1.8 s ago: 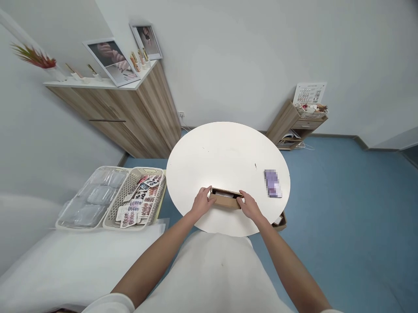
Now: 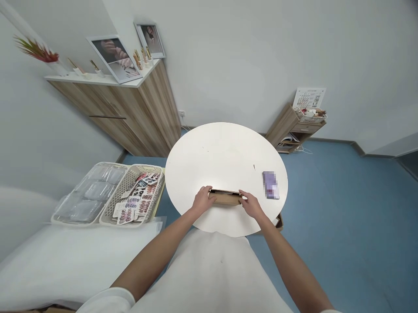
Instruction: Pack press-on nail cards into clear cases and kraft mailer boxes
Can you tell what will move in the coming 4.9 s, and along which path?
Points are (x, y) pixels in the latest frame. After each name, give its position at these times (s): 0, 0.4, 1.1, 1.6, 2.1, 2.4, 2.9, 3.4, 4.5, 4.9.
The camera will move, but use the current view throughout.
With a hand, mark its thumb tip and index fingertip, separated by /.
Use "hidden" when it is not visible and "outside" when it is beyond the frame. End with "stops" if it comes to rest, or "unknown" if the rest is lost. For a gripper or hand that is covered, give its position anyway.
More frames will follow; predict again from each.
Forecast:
kraft mailer box: (226, 197) (224, 197) (221, 197) (220, 197) (219, 197) (219, 197) (219, 197) (225, 198) (236, 215) (235, 212)
left hand: (215, 198)/(213, 189) (210, 199)/(210, 189) (208, 193)/(207, 191) (208, 194)/(207, 190) (207, 197)/(210, 190) (208, 200)/(210, 190) (207, 196)/(207, 190) (210, 205)/(212, 204) (224, 214)/(219, 206) (245, 212)/(240, 204)
right hand: (241, 200)/(239, 190) (241, 201)/(239, 191) (237, 200)/(236, 190) (237, 200)/(236, 190) (236, 200)/(235, 191) (236, 200)/(235, 191) (237, 198)/(236, 191) (239, 208)/(238, 199) (248, 213)/(250, 208) (268, 214)/(266, 208)

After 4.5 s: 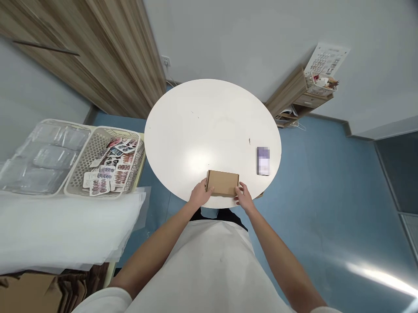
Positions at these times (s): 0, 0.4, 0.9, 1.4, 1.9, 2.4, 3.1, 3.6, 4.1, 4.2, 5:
kraft mailer box: (223, 183) (222, 181) (252, 191) (259, 177) (259, 177) (259, 177) hidden hidden hidden hidden hidden
purple press-on nail card: (105, 174) (105, 174) (105, 174) (105, 174) (105, 174) (105, 174) (105, 174) (105, 174) (105, 174) (105, 174) (99, 168)
pink press-on nail card: (100, 186) (100, 186) (100, 186) (100, 186) (100, 186) (100, 186) (100, 186) (100, 186) (96, 184) (96, 183) (90, 179)
left hand: (212, 188)/(207, 179) (234, 187)/(229, 179) (284, 201)/(279, 190) (268, 211)/(252, 200) (246, 210)/(233, 200) (189, 248)/(181, 229) (95, 273)/(96, 252) (85, 213)/(89, 205) (106, 183)/(107, 179) (108, 182)/(109, 178) (105, 189)/(99, 179)
right hand: (237, 188)/(239, 182) (256, 190)/(254, 183) (294, 208)/(293, 204) (280, 220)/(280, 216) (272, 199)/(267, 194) (225, 225)/(222, 217) (141, 208)/(143, 203) (107, 172)/(112, 168) (115, 176)/(110, 174) (115, 177)/(109, 174) (106, 167)/(105, 167)

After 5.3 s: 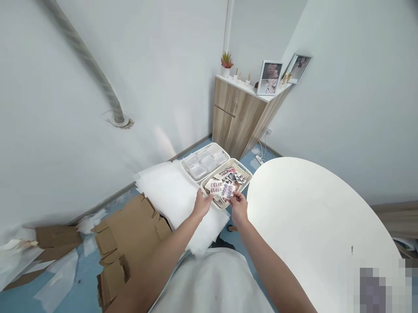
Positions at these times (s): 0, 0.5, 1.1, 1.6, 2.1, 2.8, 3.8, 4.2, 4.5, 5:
purple press-on nail card: (228, 190) (230, 188) (226, 179) (233, 176) (234, 180) (246, 227) (322, 272) (306, 252) (292, 240) (266, 218)
pink press-on nail card: (216, 187) (218, 185) (215, 181) (210, 179) (213, 182) stops
left hand: (213, 195)/(205, 188) (216, 186)/(213, 187) (213, 180)/(211, 184) (209, 178)/(207, 182) (214, 187)/(211, 186) (239, 225)/(238, 221) (315, 256)/(308, 252) (294, 238)/(291, 232) (289, 231)/(288, 233) (259, 215)/(257, 215)
right hand: (231, 196)/(234, 194) (233, 192)/(236, 191) (231, 182)/(234, 181) (236, 179)/(239, 178) (238, 184)/(241, 183) (248, 238)/(252, 232) (330, 287)/(324, 275) (312, 260)/(307, 255) (297, 242)/(292, 239) (268, 226)/(269, 219)

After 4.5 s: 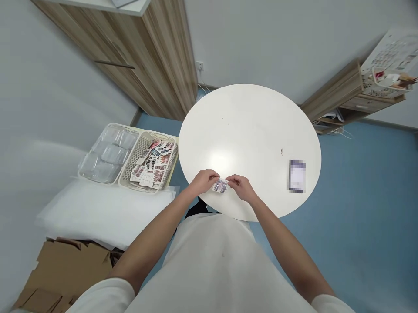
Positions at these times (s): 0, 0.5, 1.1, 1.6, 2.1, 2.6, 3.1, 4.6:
purple press-on nail card: (219, 186) (204, 175) (199, 172) (195, 163) (192, 155) stops
left hand: (219, 178)/(221, 179) (197, 175)/(198, 175) (193, 182)/(193, 175) (191, 180)/(192, 171) (189, 171)/(190, 162) (188, 172)/(188, 161) (193, 189)/(192, 178) (124, 211)/(128, 200)
right hand: (229, 182)/(226, 181) (209, 179)/(211, 171) (205, 180)/(205, 171) (195, 179)/(196, 171) (193, 171)/(193, 162) (193, 173)/(194, 164) (204, 194)/(199, 182) (143, 200)/(139, 195)

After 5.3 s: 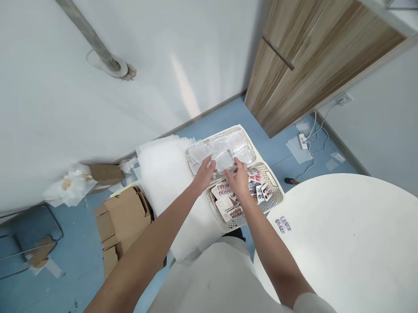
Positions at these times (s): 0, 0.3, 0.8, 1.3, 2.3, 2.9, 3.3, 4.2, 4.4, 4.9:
clear plastic hinged case: (223, 160) (223, 160) (229, 174) (234, 266) outside outside outside outside outside outside
left hand: (214, 161)/(212, 157) (214, 159)/(213, 156) (217, 179)/(217, 167) (218, 274)/(220, 253) outside outside outside outside outside outside
right hand: (227, 171)/(234, 158) (226, 170)/(232, 158) (232, 187)/(242, 172) (237, 301)/(252, 273) outside outside outside outside outside outside

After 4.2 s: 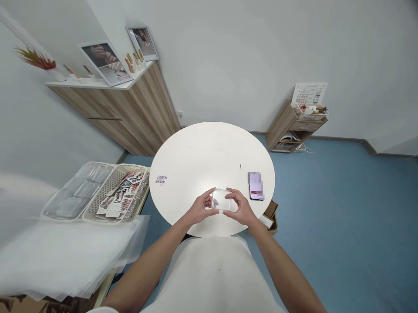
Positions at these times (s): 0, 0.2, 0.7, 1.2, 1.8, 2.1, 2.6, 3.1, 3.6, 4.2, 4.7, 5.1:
clear plastic hinged case: (221, 199) (222, 199) (220, 200) (215, 208) (217, 203) (216, 200) (217, 198) (217, 195) (220, 183) stops
left hand: (220, 212)/(217, 189) (221, 211)/(218, 188) (220, 214)/(217, 192) (210, 216)/(209, 204) (211, 219)/(210, 208) (211, 215)/(209, 205) (209, 212)/(210, 203) (212, 211)/(211, 203) (215, 199)/(214, 191) (209, 208)/(206, 199) (157, 231)/(157, 224) (145, 227)/(147, 220)
right hand: (225, 213)/(226, 198) (226, 212)/(228, 198) (225, 213)/(228, 200) (221, 210)/(221, 201) (226, 192)/(219, 199) (224, 207)/(224, 202) (219, 210)/(224, 203) (222, 208)/(223, 203) (224, 196)/(226, 191) (223, 200)/(229, 192) (200, 215)/(209, 204) (179, 218)/(184, 209)

